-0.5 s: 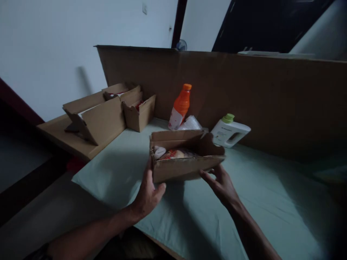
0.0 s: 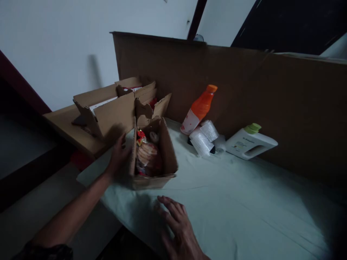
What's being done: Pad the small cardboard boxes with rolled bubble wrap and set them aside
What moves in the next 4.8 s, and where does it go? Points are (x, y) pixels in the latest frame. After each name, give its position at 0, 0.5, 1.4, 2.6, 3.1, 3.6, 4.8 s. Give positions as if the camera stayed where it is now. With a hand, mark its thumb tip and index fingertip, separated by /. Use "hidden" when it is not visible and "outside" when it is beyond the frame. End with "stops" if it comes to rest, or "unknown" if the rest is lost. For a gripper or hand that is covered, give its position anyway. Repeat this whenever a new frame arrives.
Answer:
small cardboard box with mixed snack packets: (172, 159) (142, 148) (137, 136) stops
long bubble wrap strip: (201, 143) (201, 143) (201, 143) (214, 150) (229, 151) (223, 147) (217, 148)
right hand: (168, 221)/(163, 200) (142, 187)/(155, 161) (134, 164)/(136, 148) (220, 207)/(218, 197) (221, 207)/(219, 197) (221, 207)/(219, 197) outside

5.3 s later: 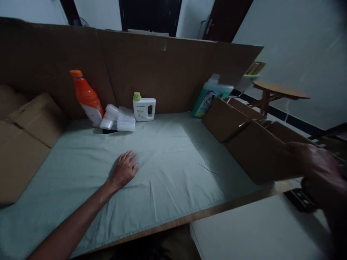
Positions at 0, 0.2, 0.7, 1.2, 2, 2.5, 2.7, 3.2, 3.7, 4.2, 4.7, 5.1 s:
small cardboard box with red packets: (214, 145) (205, 147) (181, 152) (164, 150) (157, 131) (153, 133) (153, 132) (151, 133) (134, 131) (119, 129) stops
long bubble wrap strip: (126, 121) (126, 121) (126, 121) (126, 121) (126, 121) (126, 121) (111, 121) (102, 130) (100, 196) (118, 214) (117, 212) (114, 207)
left hand: (136, 164)/(137, 158) (136, 173)/(138, 163) (129, 175)/(129, 163) (128, 177)/(124, 159) (136, 160)/(131, 142) (114, 151)/(119, 144) (114, 131)/(114, 130) (95, 135)/(94, 139) (81, 197)/(85, 201) (94, 218)/(103, 214) (100, 239)/(113, 224) (101, 222)/(111, 223)

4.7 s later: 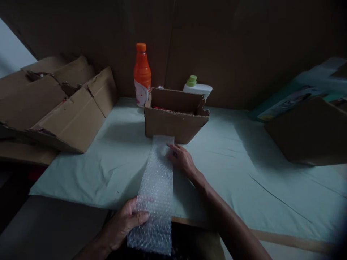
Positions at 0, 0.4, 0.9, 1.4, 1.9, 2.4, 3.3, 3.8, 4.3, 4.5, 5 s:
small cardboard box with red packets: (175, 116) (175, 116) (175, 116) (175, 116) (175, 116) (175, 116) (175, 116) (176, 116) (177, 119) stops
long bubble wrap strip: (156, 194) (156, 188) (160, 165) (163, 168) (163, 170) (159, 171) (166, 180) (194, 169) (179, 103) (164, 107) hidden
left hand: (149, 214)/(155, 203) (150, 200)/(155, 203) (145, 198)/(153, 189) (150, 192)/(159, 190) (152, 192)/(157, 183) (150, 173)/(153, 167) (159, 185)/(158, 182) (152, 122)/(156, 116) (153, 131)/(156, 127) stops
right hand: (171, 151)/(168, 144) (178, 212)/(160, 195) (166, 178)/(166, 176) (167, 198)/(160, 187) (167, 194)/(160, 187) (164, 187)/(160, 177) (170, 190)/(169, 185) (207, 178)/(205, 171) (190, 107)/(185, 105) (176, 112)/(171, 111) unknown

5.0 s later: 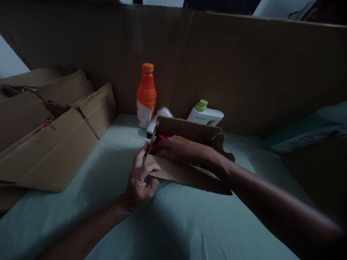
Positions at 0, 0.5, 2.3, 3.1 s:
small cardboard box with red packets: (187, 157) (186, 152) (109, 114) (107, 117)
left hand: (156, 174)/(159, 169) (151, 163)/(137, 140) (130, 143)/(114, 130) (127, 162)/(122, 150)

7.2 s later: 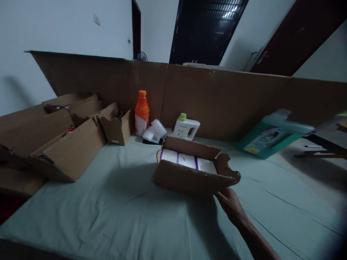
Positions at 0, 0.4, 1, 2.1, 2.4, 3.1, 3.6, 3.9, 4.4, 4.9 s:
small cardboard box with white and purple packs: (192, 168) (194, 168) (194, 169) (192, 171) (188, 169) (188, 169) (188, 169) (178, 162) (174, 162) (174, 162)
short bubble wrap sheet: (155, 131) (155, 131) (157, 130) (118, 161) (87, 185) (164, 213) (172, 215) (172, 215) (166, 215) (170, 218)
right hand: (209, 185)/(205, 184) (205, 197)/(202, 190) (203, 200)/(203, 196) (201, 195)/(201, 188) (203, 207)/(201, 202) (195, 226)/(185, 221) (206, 202)/(206, 188) (191, 184)/(192, 177) (179, 224)/(170, 211) (199, 222)/(197, 218)

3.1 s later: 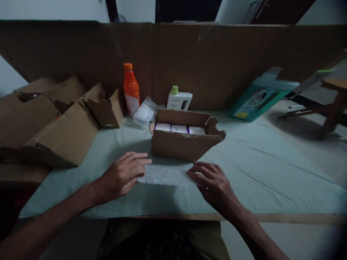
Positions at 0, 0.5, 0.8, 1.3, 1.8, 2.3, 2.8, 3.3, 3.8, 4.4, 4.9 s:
small cardboard box with white and purple packs: (182, 136) (182, 136) (174, 133) stops
short bubble wrap sheet: (165, 175) (173, 177) (173, 177) (168, 178) (172, 180) (173, 182) (186, 119) (169, 126) (172, 127) stops
left hand: (137, 177)/(142, 181) (152, 156)/(149, 139) (155, 153)/(151, 142) (160, 184)/(167, 175) (149, 175)/(149, 174) (153, 182)/(161, 174) (144, 132)/(153, 126) (147, 127)/(146, 132) (152, 130)/(150, 134) (150, 117)/(152, 118) (152, 146)/(145, 133)
right hand: (192, 180)/(184, 178) (201, 162)/(201, 152) (188, 151)/(188, 145) (180, 183)/(171, 174) (196, 179)/(194, 176) (198, 183)/(191, 179) (216, 132)/(206, 127) (192, 127)/(187, 131) (192, 127)/(186, 129) (210, 117)/(206, 121) (189, 144)/(190, 135)

